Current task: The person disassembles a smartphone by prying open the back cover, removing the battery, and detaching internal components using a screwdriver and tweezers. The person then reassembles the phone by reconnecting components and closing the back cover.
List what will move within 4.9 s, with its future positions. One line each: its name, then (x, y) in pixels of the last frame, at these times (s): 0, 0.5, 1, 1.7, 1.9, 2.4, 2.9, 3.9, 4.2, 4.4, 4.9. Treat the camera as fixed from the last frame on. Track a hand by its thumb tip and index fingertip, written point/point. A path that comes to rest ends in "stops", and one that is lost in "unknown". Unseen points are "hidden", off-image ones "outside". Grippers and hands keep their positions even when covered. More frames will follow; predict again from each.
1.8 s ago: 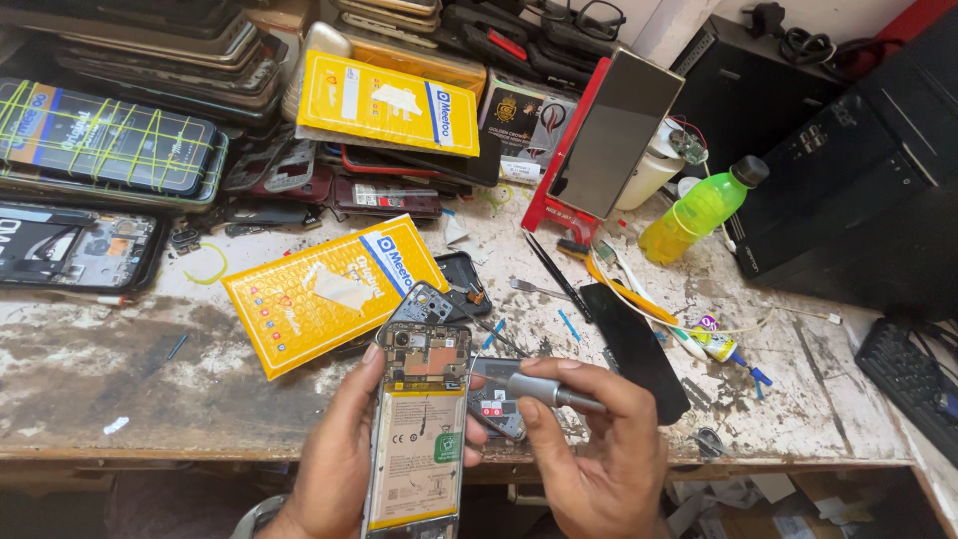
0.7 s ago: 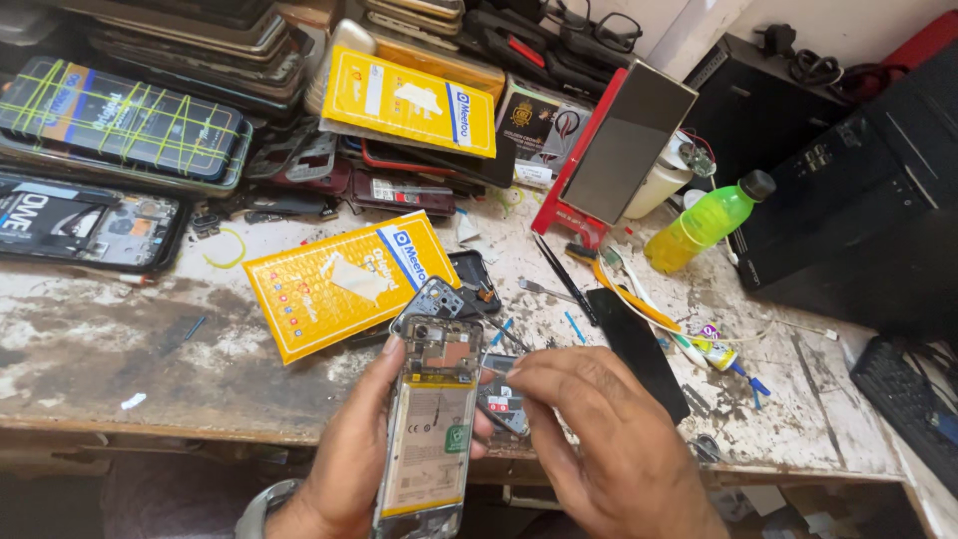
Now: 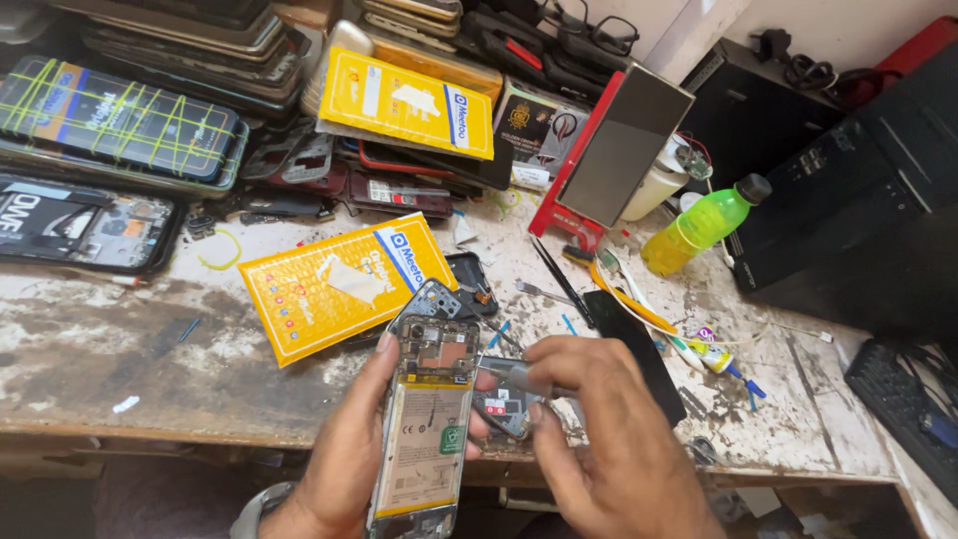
opened smartphone with exposed battery: (425, 430) (422, 428) (423, 428) (424, 430) (424, 428) (427, 427) (424, 428) (421, 428) (466, 446) (491, 448) (479, 439)
silver precision screwdriver: (524, 376) (527, 383) (534, 384) (526, 374) (524, 376) (533, 374) (533, 383) (578, 390) (586, 389) (580, 394) (653, 380)
left hand: (381, 342)/(469, 342) (379, 339)/(464, 345) (377, 341)/(462, 345) (386, 341)/(464, 349) (387, 342)/(465, 352) (387, 337)/(469, 348) (386, 340)/(467, 346) (379, 338)/(463, 347) (427, 347)/(515, 377) (456, 350)/(534, 380) (445, 338)/(526, 371)
right hand: (535, 404)/(548, 350) (533, 400)/(532, 376) (535, 401)/(535, 376) (516, 395)/(524, 350) (524, 403)/(528, 348) (532, 389)/(538, 345) (538, 396)/(538, 375) (571, 397)/(573, 377) (578, 400)/(581, 379) (576, 405)/(577, 385) (643, 387)/(652, 369)

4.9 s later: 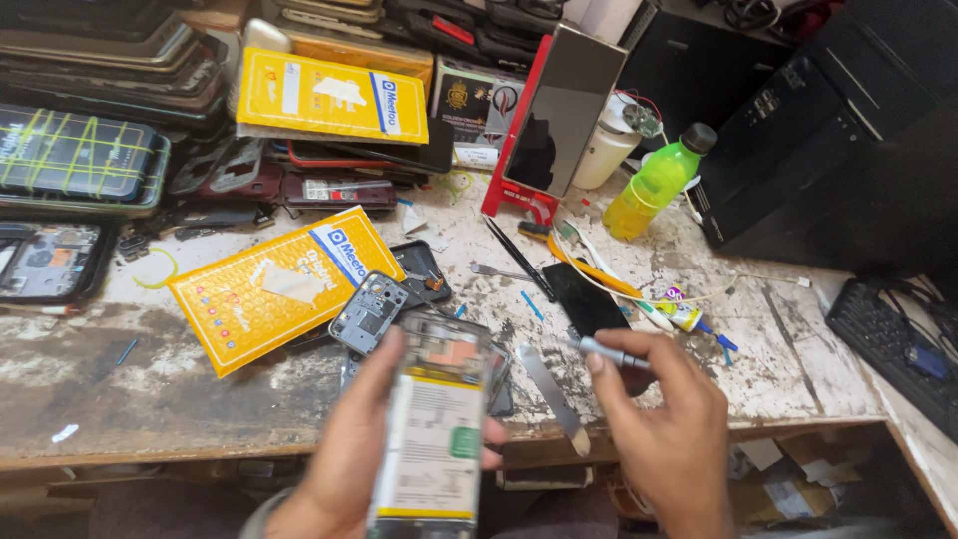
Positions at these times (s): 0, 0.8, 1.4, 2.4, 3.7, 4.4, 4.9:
opened smartphone with exposed battery: (434, 431) (360, 433) (352, 456) (366, 451) (369, 457) (375, 457) (380, 481)
silver precision screwdriver: (606, 352) (566, 331) (542, 319) stops
black tweezers: (518, 256) (520, 257) (545, 224) (472, 402) (468, 406) (472, 422) (425, 453)
left hand: (390, 333)/(480, 357) (295, 351)/(401, 340) (279, 375)/(396, 367) (295, 382)/(401, 371) (270, 401)/(381, 361) (343, 417)/(402, 375) (370, 440)/(413, 397)
right hand: (597, 360)/(606, 341) (529, 286)/(540, 277) (516, 213)/(521, 212) (477, 411)/(487, 396) (456, 405)/(463, 394) (458, 429)/(466, 389) (416, 455)/(397, 427)

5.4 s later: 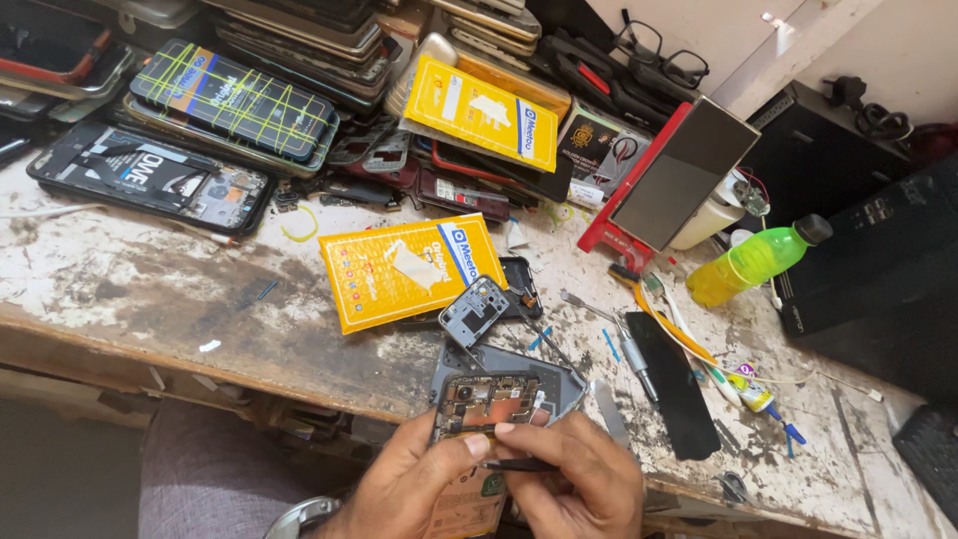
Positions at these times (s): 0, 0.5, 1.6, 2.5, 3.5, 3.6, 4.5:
opened smartphone with exposed battery: (476, 470) (473, 473) (467, 451) (459, 416) (443, 401) stops
black tweezers: (521, 464) (514, 467) (545, 437) (486, 442) (475, 443) stops
left hand: (472, 445)/(512, 413) (473, 437)/(516, 416) (423, 366)/(511, 379) (382, 379)/(476, 341) (369, 394)/(454, 330) (367, 392)/(447, 331) (379, 417)/(446, 332)
right hand: (511, 456)/(511, 425) (515, 460)/(508, 427) (539, 442)/(542, 419) (493, 448)/(506, 426) (466, 441)/(478, 429) (476, 440)/(489, 430) (494, 466)/(509, 442)

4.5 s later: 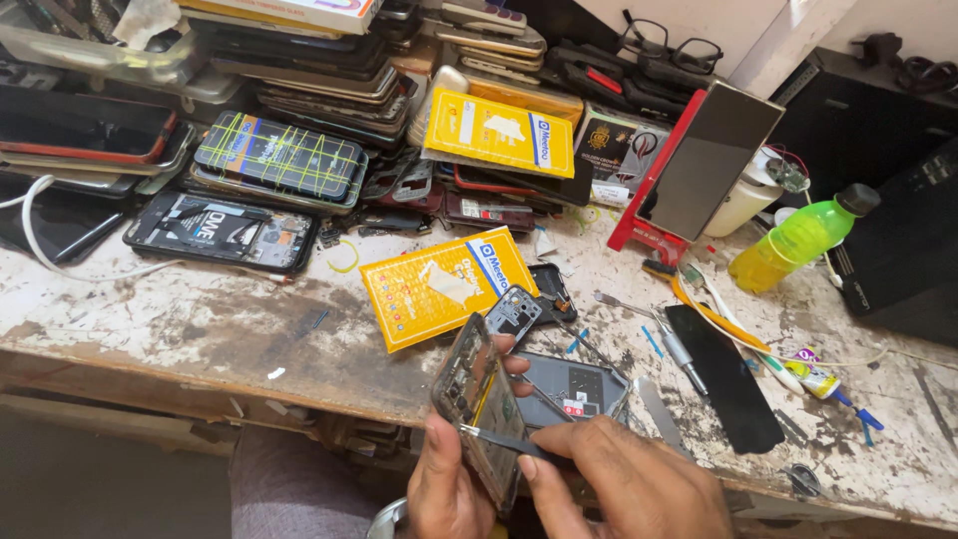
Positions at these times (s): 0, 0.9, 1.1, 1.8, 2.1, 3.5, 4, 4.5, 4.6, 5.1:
opened smartphone with exposed battery: (484, 412) (484, 426) (495, 457) (486, 437) (485, 451) (515, 492) (515, 489) (516, 491) (515, 492) (519, 511)
black tweezers: (516, 445) (591, 428) (641, 412) (689, 382) (657, 344) (601, 343) stops
left hand: (424, 423)/(482, 344) (399, 382)/(495, 345) (429, 384)/(536, 386) (419, 362)/(528, 390) (416, 372)/(529, 400) (477, 405)/(561, 421) (479, 406)/(557, 426) (483, 405)/(561, 416) (484, 410)/(556, 412) (490, 440)/(515, 426)
right hand: (536, 467)/(548, 444) (578, 433)/(583, 409) (628, 424)/(629, 401) (667, 390)/(680, 376) (654, 357)/(667, 342) (563, 422)/(555, 406) (555, 420)/(556, 403) (553, 422)/(552, 404) (553, 420)/(552, 400) (561, 418)/(560, 414)

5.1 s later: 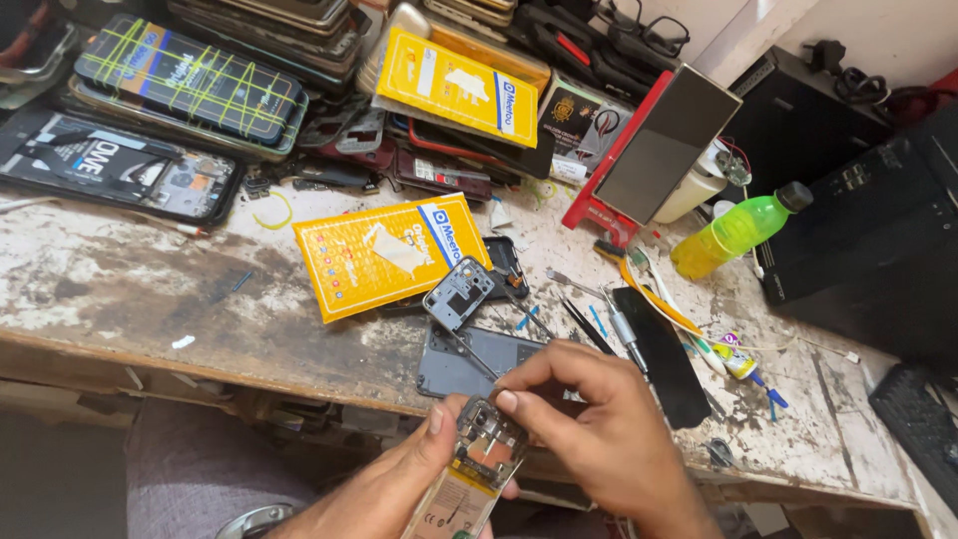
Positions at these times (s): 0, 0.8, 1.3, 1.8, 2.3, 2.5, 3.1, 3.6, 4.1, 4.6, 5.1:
opened smartphone with exposed battery: (461, 494) (458, 518) (451, 515) (451, 513) (454, 511) (453, 504) (454, 505) (453, 497) (426, 375) (380, 373) (382, 380)
left hand: (432, 420)/(456, 402) (458, 417)/(522, 479) (449, 409)/(519, 477) (447, 408)/(515, 477) (473, 483)/(510, 452) (469, 484)/(511, 457) (474, 509)/(525, 458) (468, 501)/(510, 445) (388, 338)/(427, 298) (398, 360)/(415, 307) (411, 379)/(424, 317)
right hand: (512, 400)/(511, 395) (517, 408)/(515, 401) (514, 407)/(513, 402) (509, 406)/(510, 402) (503, 408)/(504, 405) (504, 405)/(506, 406) (517, 406)/(517, 402) (499, 450)/(485, 399) (518, 404)/(529, 381) (542, 419)/(535, 403) (506, 414)/(519, 400)

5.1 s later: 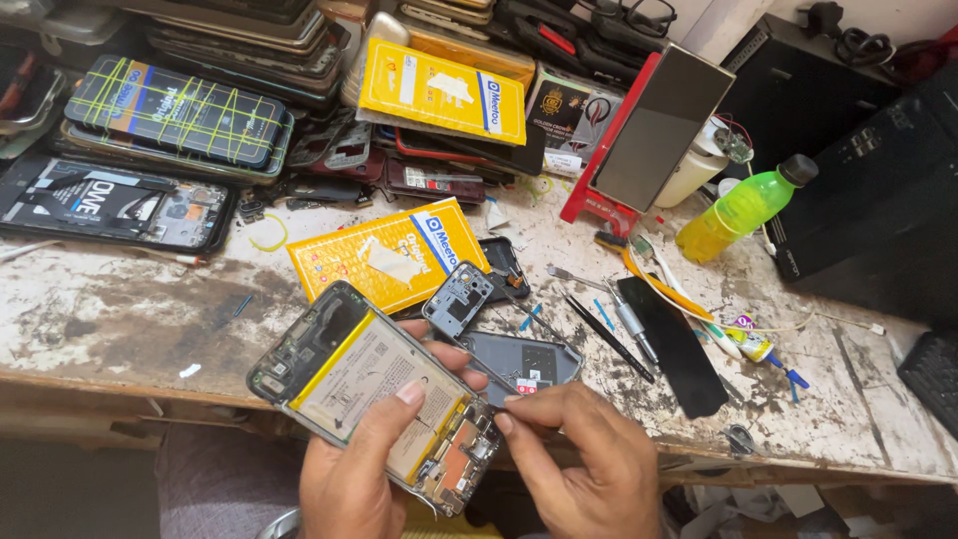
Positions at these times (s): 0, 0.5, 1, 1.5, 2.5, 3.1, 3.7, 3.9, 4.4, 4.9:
left hand: (406, 392)/(416, 328) (412, 403)/(408, 336) (408, 402)/(419, 344) (409, 399)/(421, 342) (414, 393)/(429, 339) (400, 390)/(422, 331) (404, 402)/(417, 335) (405, 406)/(416, 339) (409, 407)/(415, 341) (417, 413)/(422, 345)
right hand: (507, 420)/(518, 405) (491, 421)/(500, 414) (497, 420)/(501, 416) (507, 418)/(512, 414) (479, 419)/(492, 373) (677, 330)/(630, 313) (533, 437)/(527, 415) (525, 437)/(521, 410) (517, 438)/(520, 412) (516, 438)/(514, 408)

